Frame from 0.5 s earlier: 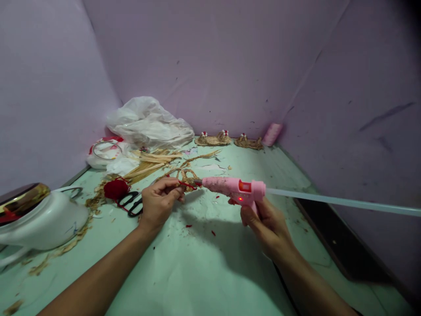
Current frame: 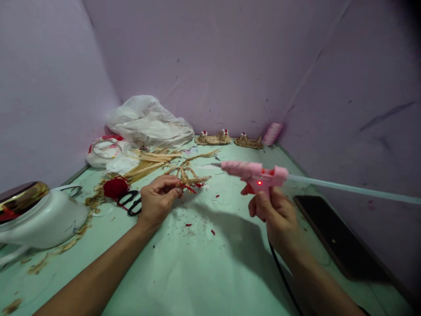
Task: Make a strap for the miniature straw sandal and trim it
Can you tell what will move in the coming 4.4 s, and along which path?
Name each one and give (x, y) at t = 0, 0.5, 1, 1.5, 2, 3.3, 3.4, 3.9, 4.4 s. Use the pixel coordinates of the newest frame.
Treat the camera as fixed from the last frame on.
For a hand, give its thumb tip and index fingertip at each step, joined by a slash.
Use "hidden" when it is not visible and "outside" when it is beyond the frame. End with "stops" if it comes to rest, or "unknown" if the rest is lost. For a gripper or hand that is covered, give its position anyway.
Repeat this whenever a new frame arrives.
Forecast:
pink hot glue gun: (259, 176) (244, 171) (243, 175) stops
miniature straw sandal: (191, 183) (202, 191) (204, 190) (203, 196) (204, 199) (203, 198) (203, 198) (203, 201) (203, 201)
left hand: (183, 189)/(182, 184) (186, 197)/(194, 196) (192, 193)/(196, 185) (191, 195)/(198, 193) (195, 200)/(197, 201) (188, 204)/(190, 203) (188, 204)/(190, 203) (190, 204)/(192, 204) (189, 204)/(190, 207)
right hand: (256, 192)/(247, 193) (246, 173)/(247, 185) (213, 187)/(208, 175) (218, 194)/(208, 186) (214, 200)/(206, 193) (209, 202)/(208, 196) (209, 201)/(208, 196) (211, 203)/(210, 202) (212, 203)/(209, 201)

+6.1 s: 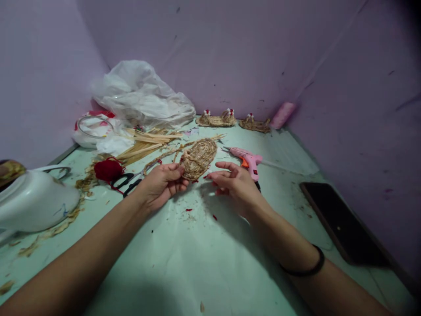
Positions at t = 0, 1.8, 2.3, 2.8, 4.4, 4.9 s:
miniature straw sandal: (199, 159) (204, 192) (201, 194) (201, 194) (201, 194) (210, 191)
crumpled white tissue: (116, 143) (140, 134) (176, 164) (167, 173) (160, 116) (143, 128)
left hand: (187, 172)/(186, 173) (150, 142)/(152, 150) (170, 167)/(168, 172) (164, 163)/(164, 164) (140, 140)/(149, 161) (202, 190)/(194, 197)
right hand: (212, 174)/(218, 166) (217, 172)/(212, 178) (193, 162)/(189, 158) (163, 157)/(164, 162) (172, 127)/(161, 122) (232, 182)/(227, 175)

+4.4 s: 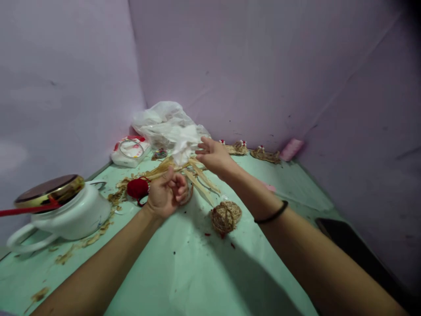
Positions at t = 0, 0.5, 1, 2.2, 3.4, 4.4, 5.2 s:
miniature straw sandal: (225, 217) (232, 218) (236, 218) (242, 207) (233, 234) (235, 252) (237, 232)
crumpled white tissue: (186, 145) (170, 152) stops
left hand: (180, 168)/(184, 186) (223, 216)/(215, 222) (223, 219)/(221, 220) (213, 216)/(213, 213) (229, 233)/(224, 237) (227, 235)/(229, 240) (228, 219)/(218, 202)
right hand: (202, 158)/(194, 154) (250, 211)/(244, 203) (242, 224)/(235, 207) (239, 217)/(238, 207) (245, 214)/(245, 204) (241, 230)/(235, 209) (250, 213)/(249, 204)

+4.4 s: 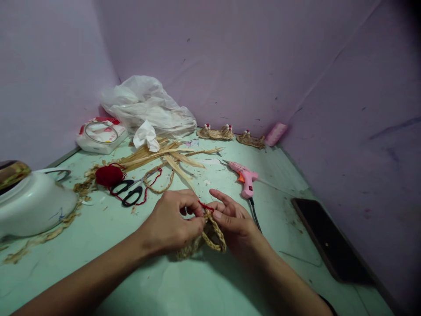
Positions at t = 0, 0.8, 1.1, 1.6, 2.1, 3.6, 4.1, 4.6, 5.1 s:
miniature straw sandal: (204, 235) (210, 215) (217, 211) (209, 222) (208, 219) (202, 203) (205, 204) stops
left hand: (200, 219)/(202, 223) (203, 202)/(196, 186) (201, 227)/(215, 194) (209, 218)/(204, 209) (207, 214)/(206, 201) (195, 212)/(186, 213) (197, 213)/(194, 215) (197, 213)/(193, 218) (193, 213)/(193, 218)
right hand: (213, 213)/(212, 193) (226, 196)/(227, 187) (231, 194)/(232, 192) (224, 204)/(227, 191) (224, 201)/(228, 190) (217, 212)/(215, 206) (214, 214)/(211, 214) stops

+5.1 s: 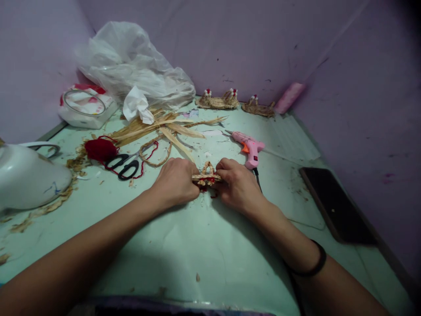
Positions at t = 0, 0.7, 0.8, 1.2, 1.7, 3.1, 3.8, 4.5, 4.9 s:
pink hot glue gun: (251, 147) (251, 147) (251, 147) (251, 147) (251, 147) (251, 147) (256, 148) (263, 178) (258, 182)
left hand: (192, 185)/(193, 189) (196, 184)/(192, 188) (197, 184)/(191, 188) (202, 186)/(195, 183) (194, 172)/(201, 169) (193, 173)/(197, 169) stops
right hand: (215, 182)/(213, 186) (214, 184)/(214, 186) (214, 185)/(214, 184) (216, 174)/(208, 169) (215, 169)/(203, 169) (218, 175)/(212, 164) (254, 160)/(257, 159) (262, 201)/(252, 190) (259, 205)/(260, 210)

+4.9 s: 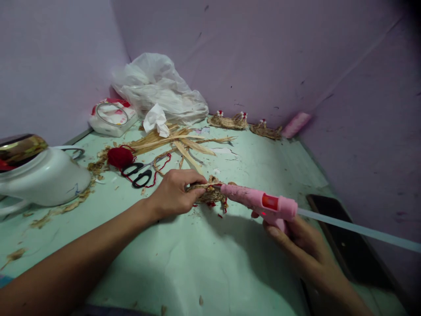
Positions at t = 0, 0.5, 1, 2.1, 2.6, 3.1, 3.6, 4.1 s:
pink hot glue gun: (267, 205) (266, 205) (280, 200) (252, 167) stops
miniature straw sandal: (210, 193) (211, 193) (212, 193) (228, 198) (213, 193) (215, 199) stops
left hand: (203, 189)/(209, 188) (203, 190)/(209, 189) (204, 189)/(208, 188) (206, 200)/(220, 200) (205, 193)/(209, 186) (204, 202)/(199, 205) stops
right hand: (268, 229)/(268, 234) (268, 229)/(263, 229) (275, 225)/(272, 219) (230, 194)/(226, 191) (229, 191)/(230, 184) (233, 203)/(224, 189) (232, 206)/(218, 180) (229, 207)/(217, 181)

